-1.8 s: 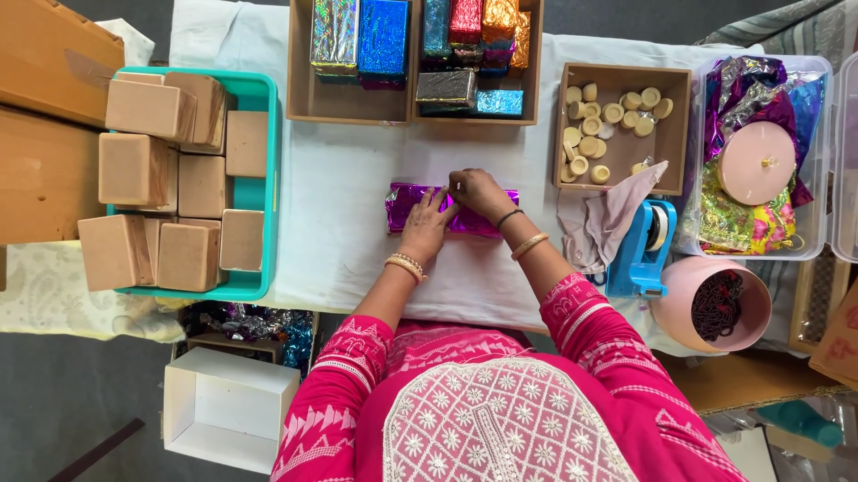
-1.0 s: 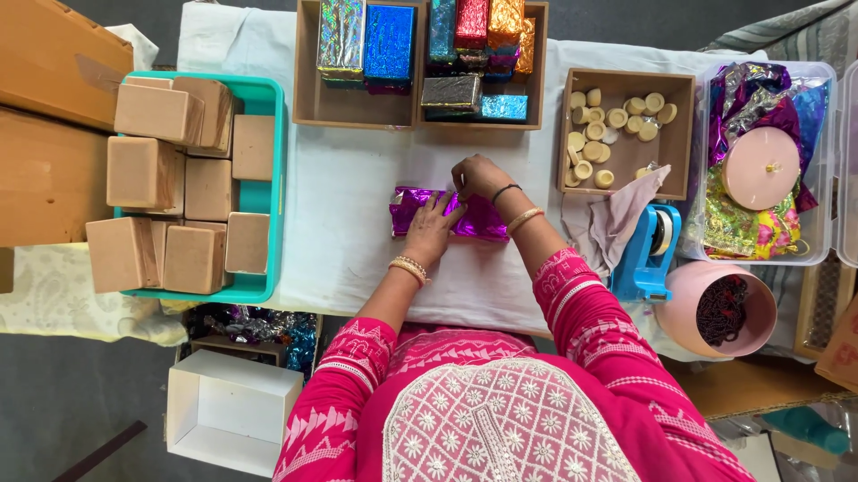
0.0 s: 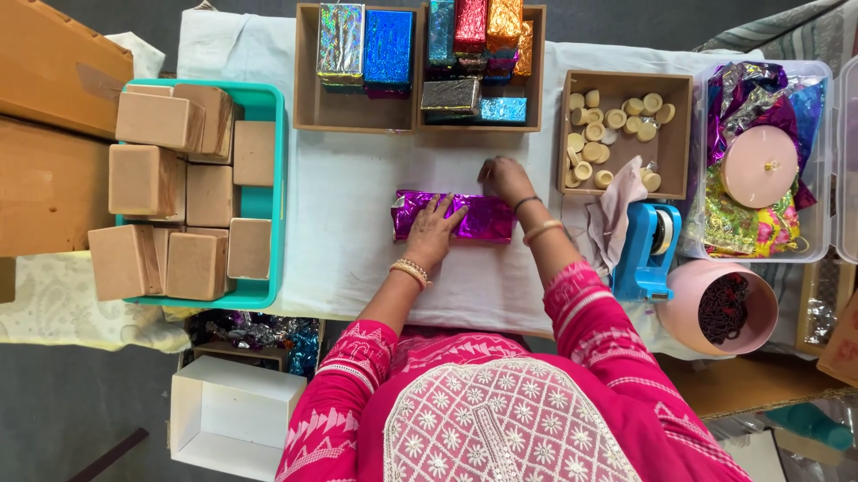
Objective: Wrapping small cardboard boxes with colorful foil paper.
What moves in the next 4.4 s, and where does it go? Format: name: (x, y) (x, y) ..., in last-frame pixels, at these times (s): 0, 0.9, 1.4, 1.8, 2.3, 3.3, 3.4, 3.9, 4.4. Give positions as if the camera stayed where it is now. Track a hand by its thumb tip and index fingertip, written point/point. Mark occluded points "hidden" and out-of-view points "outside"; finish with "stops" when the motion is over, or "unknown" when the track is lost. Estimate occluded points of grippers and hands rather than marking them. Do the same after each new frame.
small box wrapped in purple foil: (454, 217) (458, 221) (459, 219) (460, 224) (487, 212) (497, 215) stops
left hand: (450, 231)/(466, 206) (451, 236)/(458, 199) (453, 247)/(451, 197) (463, 253)/(441, 207) (475, 218)/(463, 185) (490, 203)/(487, 178) (492, 203)/(487, 179) (493, 202)/(489, 177) (500, 199)/(493, 176)
right hand: (485, 192)/(479, 186) (485, 204)/(492, 191) (482, 255)/(485, 250) (480, 226)/(498, 217) (499, 215)/(501, 188) (523, 198)/(537, 185) (514, 206)/(537, 184) (516, 206)/(552, 185) (509, 204)/(536, 183)

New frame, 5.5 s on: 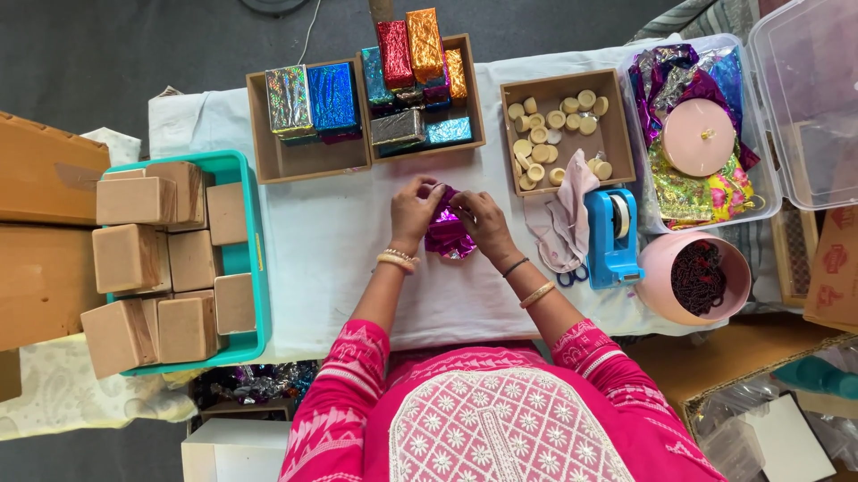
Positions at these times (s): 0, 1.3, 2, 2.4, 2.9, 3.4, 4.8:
left hand: (442, 190)/(437, 185) (441, 229)/(447, 209) (446, 231)/(452, 211) (445, 231)/(452, 211) (448, 234)/(451, 217) (438, 235)/(434, 199) (435, 229)/(442, 214)
right hand: (458, 212)/(455, 201) (455, 211)/(453, 190) (453, 197)/(444, 192) (456, 205)/(445, 187) (466, 217)/(450, 204) (459, 229)/(447, 211) (457, 227)/(448, 218)

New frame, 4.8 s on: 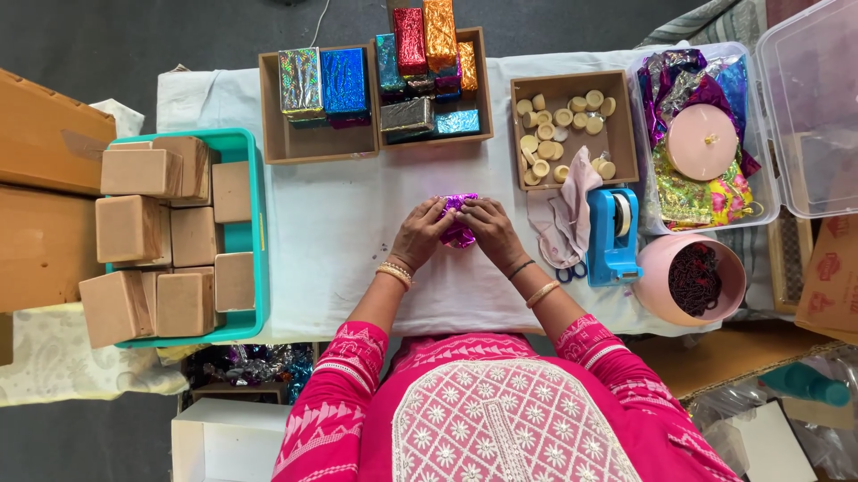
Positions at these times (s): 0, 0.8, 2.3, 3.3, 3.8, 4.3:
left hand: (444, 224)/(453, 209) (448, 218)/(447, 211) (451, 226)/(460, 213) (457, 221)/(464, 206) (461, 215)/(467, 204) (466, 215)/(467, 205)
right hand: (467, 223)/(459, 213) (462, 233)/(456, 215) (569, 263)/(581, 247) (646, 257)/(650, 262) (641, 279)/(648, 279) (603, 293)/(602, 296)

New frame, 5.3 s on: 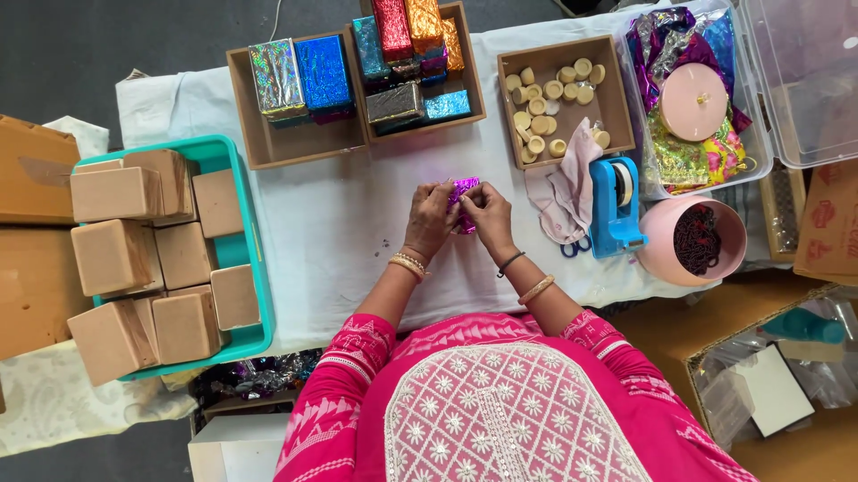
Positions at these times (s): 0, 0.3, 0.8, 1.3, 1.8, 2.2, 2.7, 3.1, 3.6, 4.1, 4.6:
small box wrapped in purple foil: (463, 205) (463, 204) (462, 207) (463, 207) (461, 210) (463, 208) (458, 203) (456, 180) (450, 193) stops
left hand: (457, 204)/(455, 187) (455, 209)/(458, 189) (454, 207)/(458, 185) (452, 206)/(455, 188) (452, 206)/(453, 188) (454, 211)/(455, 183) (456, 204)/(449, 181) (421, 200)/(416, 191) (437, 217)/(424, 203) (446, 195)/(433, 167) (444, 191)/(437, 176)
right hand: (463, 195)/(466, 198) (463, 197)/(478, 188) (461, 204)/(472, 192) (475, 215)/(476, 187) (469, 206)/(460, 184) (467, 207)/(463, 183) (487, 220)/(500, 197) (467, 223)/(470, 203) (470, 194)/(466, 181) (463, 187)/(463, 176) (484, 163)/(491, 159)

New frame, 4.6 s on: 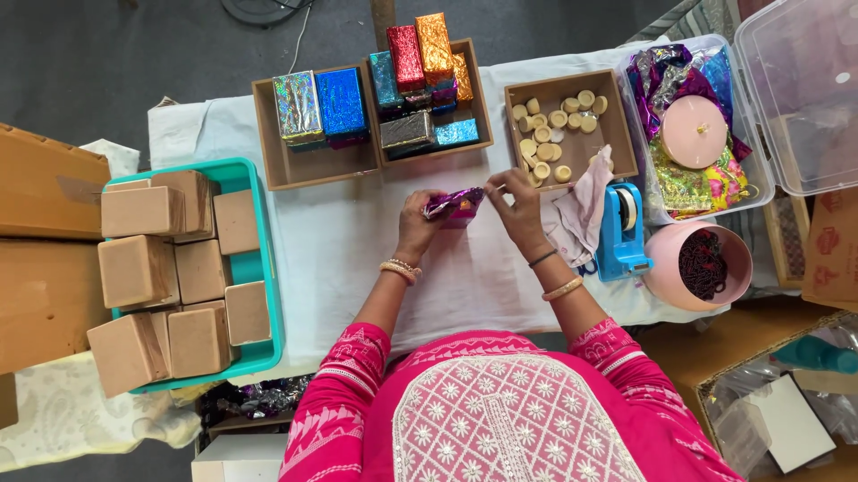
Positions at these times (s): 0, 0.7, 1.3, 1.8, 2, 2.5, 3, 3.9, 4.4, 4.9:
left hand: (451, 209)/(444, 195) (450, 206)/(442, 194) (441, 192)/(442, 180) (441, 204)/(444, 189) (456, 205)/(463, 201) (445, 188)/(448, 181) (440, 181)/(433, 173) (432, 198)/(434, 194) (460, 206)/(437, 163) (458, 203)/(438, 169)
right hand: (489, 182)/(495, 178) (482, 186)/(495, 173) (463, 208)/(474, 177) (462, 208)/(473, 176) (465, 210)/(475, 178) (463, 210)/(474, 178) (464, 211)/(472, 179) (465, 212)/(472, 178) (460, 207)/(471, 181) (468, 194)/(478, 175)

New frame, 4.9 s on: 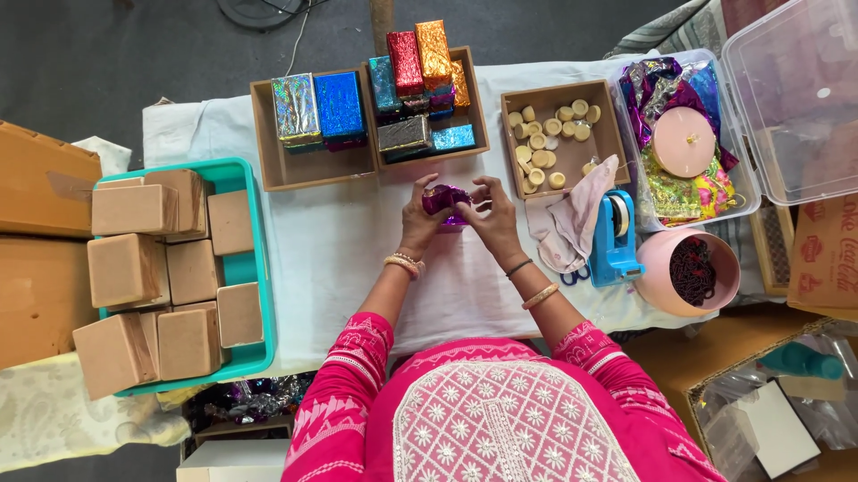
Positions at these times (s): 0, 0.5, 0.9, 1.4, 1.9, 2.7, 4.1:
left hand: (455, 210)/(435, 176) (450, 208)/(442, 181) (451, 198)/(442, 187) (446, 189)/(441, 186) (436, 185)/(442, 178) (432, 217)/(428, 212) (449, 229)/(455, 214)
right hand: (465, 200)/(476, 182) (480, 194)/(487, 187) (459, 211)/(471, 198) (458, 213)/(464, 199) (458, 215)/(454, 198) (455, 220)/(443, 196) (471, 196)/(466, 180)

